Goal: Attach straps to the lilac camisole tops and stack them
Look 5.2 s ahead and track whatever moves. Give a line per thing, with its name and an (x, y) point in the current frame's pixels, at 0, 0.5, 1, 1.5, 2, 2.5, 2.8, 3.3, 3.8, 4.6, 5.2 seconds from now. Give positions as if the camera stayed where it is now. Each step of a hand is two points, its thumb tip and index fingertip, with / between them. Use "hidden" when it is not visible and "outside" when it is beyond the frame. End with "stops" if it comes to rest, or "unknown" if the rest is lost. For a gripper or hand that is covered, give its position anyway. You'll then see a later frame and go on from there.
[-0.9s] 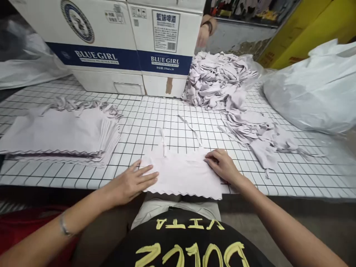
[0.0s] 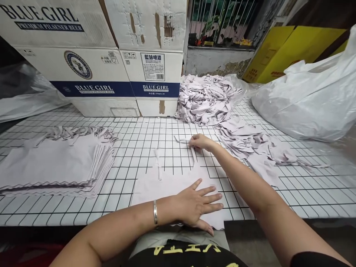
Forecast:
lilac camisole top: (170, 189) (174, 189) (189, 215) (183, 206) (178, 206) (176, 207) (175, 206) (177, 208) (180, 202) (136, 159) (37, 161)
left hand: (216, 233)/(226, 207) (225, 223)/(228, 202) (208, 160)/(219, 163) (195, 185)/(188, 181) (194, 186)/(192, 187) (196, 187)/(188, 190) (196, 187)/(189, 190) (194, 188)/(190, 190) (188, 192)/(187, 188) (97, 146)/(93, 141) (1, 164)/(14, 151)
right hand: (189, 145)/(192, 143) (198, 119)/(195, 125) (214, 192)/(207, 177) (209, 168)/(207, 165) (198, 174)/(199, 171) (192, 184)/(199, 178) (192, 185)/(199, 179) (195, 187)/(195, 182) (190, 153)/(199, 156) unknown

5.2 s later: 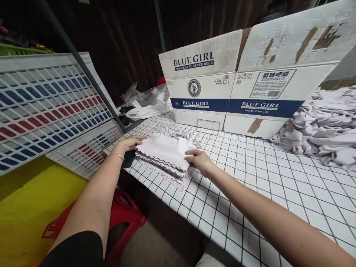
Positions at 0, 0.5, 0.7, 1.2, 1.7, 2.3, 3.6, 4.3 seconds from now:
lilac camisole top: (164, 151) (163, 154) (160, 151) (166, 158) stops
left hand: (145, 145)/(148, 139) (146, 143)/(149, 141) (157, 132)/(161, 133) (232, 140)/(242, 139) outside unknown
right hand: (184, 158)/(186, 153) (180, 165)/(181, 154) (172, 176)/(170, 161) (289, 217)/(283, 199) outside unknown

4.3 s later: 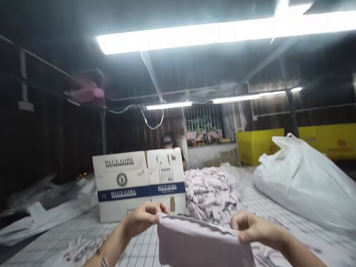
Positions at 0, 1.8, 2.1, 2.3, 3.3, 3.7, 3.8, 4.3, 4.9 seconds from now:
lilac camisole top: (203, 243) hidden hidden hidden (239, 256) (209, 246) (222, 261) (197, 222) (194, 215)

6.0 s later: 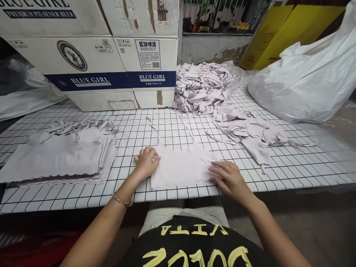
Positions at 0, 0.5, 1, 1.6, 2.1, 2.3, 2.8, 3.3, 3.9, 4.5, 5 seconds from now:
lilac camisole top: (184, 167) (176, 167) (180, 169) (181, 168) (183, 169) (182, 168) (181, 166) (181, 167) (179, 169) stops
left hand: (158, 156)/(157, 156) (157, 141)/(153, 145) (154, 128)/(154, 129) (147, 115)/(146, 118) (163, 139)/(170, 131) (163, 131)/(166, 135) (162, 143)/(160, 143) (168, 158)/(166, 157) (171, 157)/(169, 159) stops
right hand: (213, 177)/(209, 170) (182, 172)/(175, 164) (162, 174)/(152, 163) (160, 151)/(155, 151) (167, 133)/(162, 136) (170, 136)/(166, 139) (173, 140)/(175, 140) (173, 143)/(177, 143) (173, 153)/(175, 154) stops

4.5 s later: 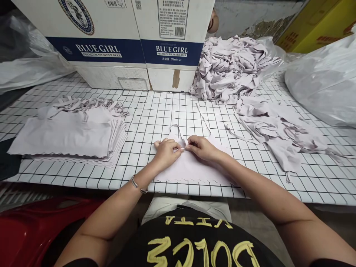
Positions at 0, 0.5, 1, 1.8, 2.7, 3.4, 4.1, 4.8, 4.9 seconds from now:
lilac camisole top: (192, 165) (192, 165) (190, 166) (195, 162) (183, 161) (187, 160) (196, 168) (190, 169) (190, 169)
left hand: (183, 149)/(182, 153) (183, 149)/(181, 153) (183, 153)/(179, 154) (168, 182)/(174, 163) (226, 200)/(232, 179) (235, 196)/(235, 179) (223, 130)/(229, 131) (207, 159)/(204, 158) (208, 159)/(204, 158)
right hand: (187, 147)/(189, 148) (186, 146)/(189, 148) (180, 143)/(183, 136) (173, 115)/(177, 113) (201, 116)/(206, 116) unknown

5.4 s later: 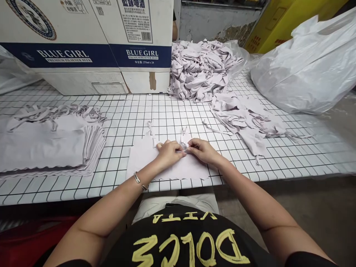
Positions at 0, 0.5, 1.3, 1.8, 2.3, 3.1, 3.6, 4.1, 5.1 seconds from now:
lilac camisole top: (170, 166) (169, 166) (170, 160) (168, 163) (14, 62) (15, 145) (39, 139) (42, 135) (42, 135)
left hand: (187, 153)/(183, 155) (187, 153)/(183, 155) (154, 155)/(147, 148) (130, 157)/(124, 153) outside outside (25, 128)/(17, 119) unknown
right hand: (188, 149)/(188, 150) (186, 149)/(187, 151) (194, 132)/(203, 132) (201, 150)/(204, 146) unknown

